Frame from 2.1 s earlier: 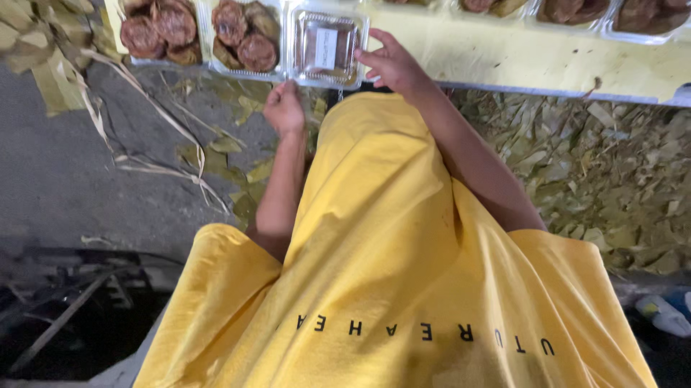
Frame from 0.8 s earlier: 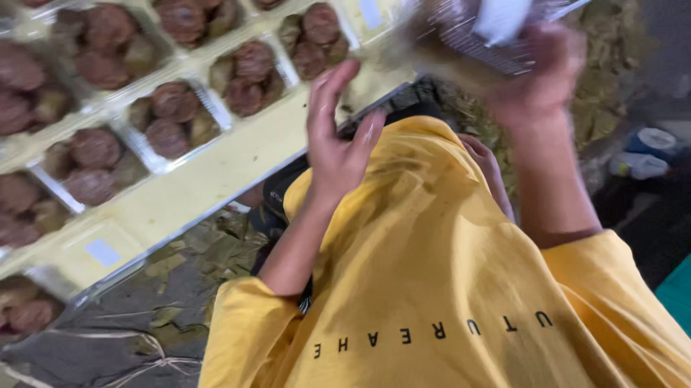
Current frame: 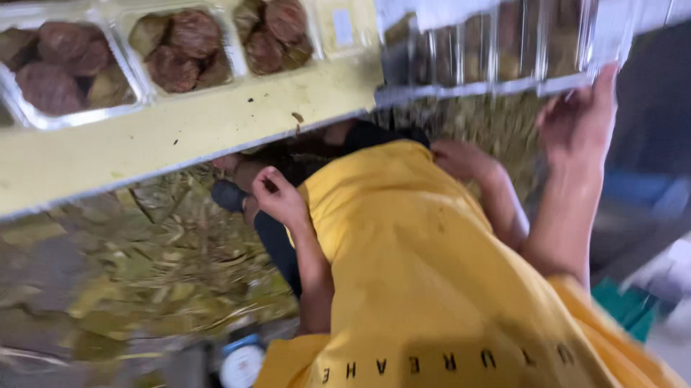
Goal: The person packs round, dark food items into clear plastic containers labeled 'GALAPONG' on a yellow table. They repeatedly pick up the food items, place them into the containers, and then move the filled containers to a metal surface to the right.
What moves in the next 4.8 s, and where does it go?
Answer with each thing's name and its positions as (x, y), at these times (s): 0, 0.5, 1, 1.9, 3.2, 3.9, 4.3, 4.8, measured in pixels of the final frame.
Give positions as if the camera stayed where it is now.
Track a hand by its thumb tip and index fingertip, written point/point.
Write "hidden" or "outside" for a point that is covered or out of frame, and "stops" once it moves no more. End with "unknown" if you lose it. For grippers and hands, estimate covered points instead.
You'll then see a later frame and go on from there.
clear GALAPONG cake container: (599, 38) (233, 151) stops
clear GALAPONG cake container: (275, 34) (275, 34) (275, 34) (275, 34) (275, 34) (54, 129) (22, 144) (39, 143)
left hand: (271, 171)/(272, 172) (305, 144)/(303, 151) (415, 198)/(407, 197) (384, 297)/(373, 296) (221, 264)/(224, 262) (57, 183)/(11, 171) (42, 164)/outside (42, 153)/(16, 120)
right hand: (634, 77)/(591, 86) (558, 151)/(541, 172) (549, 175)/(554, 179) (419, 271)/(409, 263) (180, 78)/(180, 80) (90, 131)/(98, 94) (73, 159)/(66, 103) (102, 163)/(76, 103)

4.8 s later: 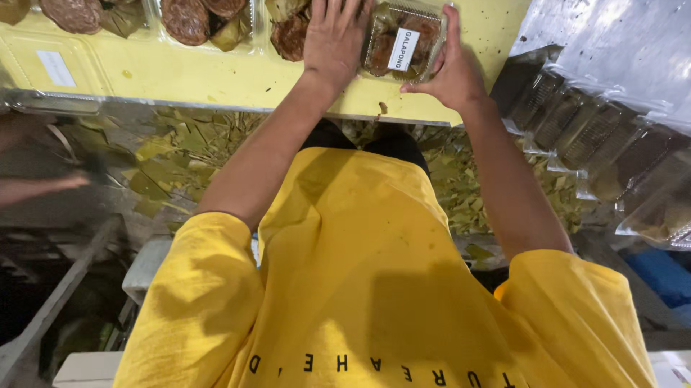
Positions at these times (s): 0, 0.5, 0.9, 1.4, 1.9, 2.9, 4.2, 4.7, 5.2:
clear GALAPONG cake container: (403, 45) (403, 55) (390, 59) (393, 56) (487, 67) (572, 99) stops
clear GALAPONG cake container: (294, 30) (294, 30) (294, 30) (294, 30) (294, 30) (437, 51) (416, 45) (585, 96) (622, 108)
clear GALAPONG cake container: (205, 19) (205, 19) (205, 19) (205, 19) (205, 19) (205, 19) (205, 19) (205, 19) (353, 44)
left hand: (349, 43)/outside (351, 76)/outside (343, 97)/(335, 87) (343, 88)/(342, 92) (422, 92)/(418, 87) (374, 88)/(390, 18) (366, 84)/(365, 86) (526, 90)/(530, 82) (480, 109)/(442, 57)
right hand: (405, 93)/(449, 8) (414, 101)/(445, 16) (418, 76)/(443, 23) (422, 53)/(429, 33) (514, 83)/(480, 60) (441, 107)/(472, 14) (451, 25)/(443, 17) (613, 115)/(600, 99) (560, 137)/(562, 131)

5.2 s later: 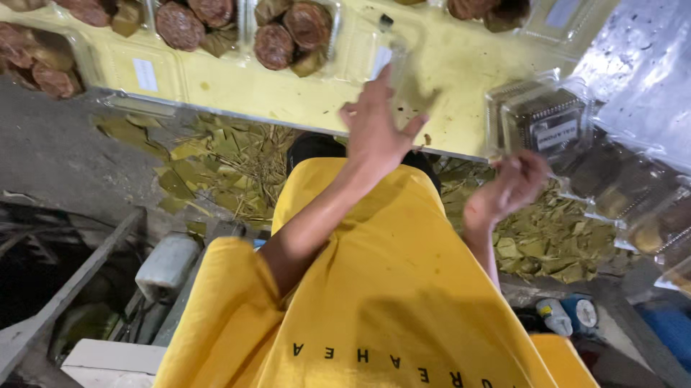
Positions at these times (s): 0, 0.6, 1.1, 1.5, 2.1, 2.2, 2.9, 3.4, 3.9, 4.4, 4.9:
clear GALAPONG cake container: (294, 34) (362, 41) (360, 34) (354, 37) (359, 30) (377, 50) (554, 129) (553, 137) (540, 140) (505, 205) (614, 274)
left hand: (420, 113)/(380, 55) (313, 67)/outside (306, 33)/outside (294, 59)/(301, 55) (309, 76)/(312, 71) (331, 96)/(335, 90) (511, 108)/(511, 108) (556, 120)/(563, 97) (549, 113)/(556, 90) (533, 191)/(544, 173) (642, 259)/(644, 244)
right hand: (517, 156)/(519, 150) (374, 93)/outside (368, 92)/outside (401, 24)/(402, 8) (413, 6)/(390, 3) (445, 27)/(422, 14) (607, 164)/(603, 156) (577, 166)/(561, 144) (578, 184)/(554, 162) (536, 238)/(527, 209) (625, 299)/(617, 275)

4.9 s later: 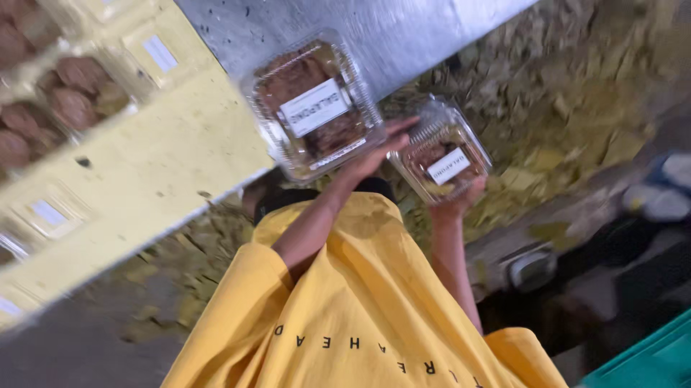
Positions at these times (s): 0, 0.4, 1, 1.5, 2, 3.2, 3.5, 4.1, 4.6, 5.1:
clear GALAPONG cake container: (313, 106) (313, 106) (313, 106) (313, 106) (283, 91) outside outside outside hidden hidden
clear GALAPONG cake container: (443, 158) (498, 8) outside (380, 17) (350, 47) hidden hidden hidden hidden hidden
clear GALAPONG cake container: hidden hidden hidden hidden hidden hidden hidden (22, 231) (26, 210) outside
left hand: (409, 136)/(418, 115) (443, 15)/outside (383, 230)/(386, 217) (269, 112)/(277, 96) (221, 116)/(229, 85) (345, 130)/(320, 92) (291, 153)/(281, 140) (152, 139)/(116, 141) (69, 206)/(28, 227) (99, 218)/(69, 196)
right hand: (486, 168)/(469, 148) (529, 38)/(497, 12) outside outside/(379, 2) (359, 10)/outside outside (538, 281)/(520, 277) outside (122, 379)/(121, 367) (141, 198)/(88, 153)

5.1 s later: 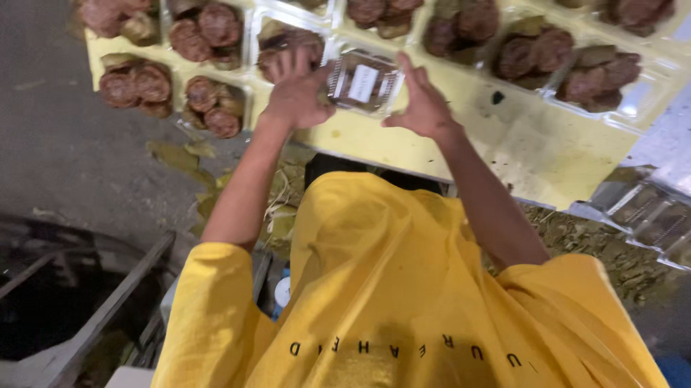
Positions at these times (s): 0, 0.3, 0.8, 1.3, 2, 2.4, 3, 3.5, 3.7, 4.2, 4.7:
clear GALAPONG cake container: (363, 81) (368, 79) (364, 68) (357, 67) (357, 70) (361, 61) (467, 120) (513, 137) stops
clear GALAPONG cake container: (214, 106) (214, 106) (214, 106) (214, 106) (214, 106) (214, 106) (192, 95) (253, 104) (277, 121) (289, 128) (278, 117)
left hand: (332, 105)/(333, 58) (330, 101)/(350, 38) (326, 88)/(341, 29) (316, 80)/(331, 26) (314, 94)/(310, 92) (324, 93)/(323, 94) (316, 117)/(288, 94) (238, 98)/(219, 77) (263, 139)/(259, 98) (264, 139)/(269, 95) (257, 139)/(261, 137)
right hand: (385, 127)/(405, 51) (381, 127)/(412, 54) (380, 118)/(412, 43) (370, 115)/(399, 41) (375, 75)/(395, 56) (390, 73)/(401, 47) (490, 128)/(511, 123) (318, 140)/(322, 109) (309, 161)/(319, 91) (321, 163)/(337, 96) (302, 120)/(331, 94)

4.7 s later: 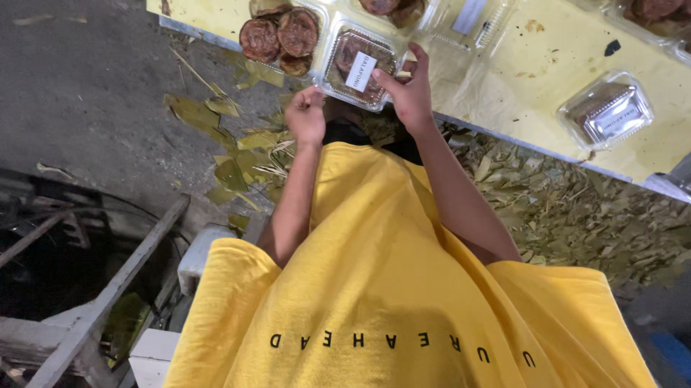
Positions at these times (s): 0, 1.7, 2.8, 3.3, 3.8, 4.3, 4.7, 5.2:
clear GALAPONG cake container: (361, 68) outside stops
clear GALAPONG cake container: (281, 37) (376, 54) (374, 69) (375, 68) (585, 132) (661, 146) stops
clear GALAPONG cake container: (393, 9) (393, 9) (393, 9) (393, 9) (393, 9) (393, 9) outside outside
left hand: (316, 90)/(319, 89) (310, 59)/(308, 40) (315, 82)/(335, 25) (320, 95)/(337, 6) (503, 138)/(580, 60) (556, 93)/(604, 28) (421, 40)/outside (323, 32)/outside
right hand: (377, 74)/(411, 44) (413, 113)/(436, 55) (376, 110)/(403, 36) (383, 112)/(410, 38) (578, 156)/(613, 116) outside (599, 129)/(600, 115) (390, 71)/outside

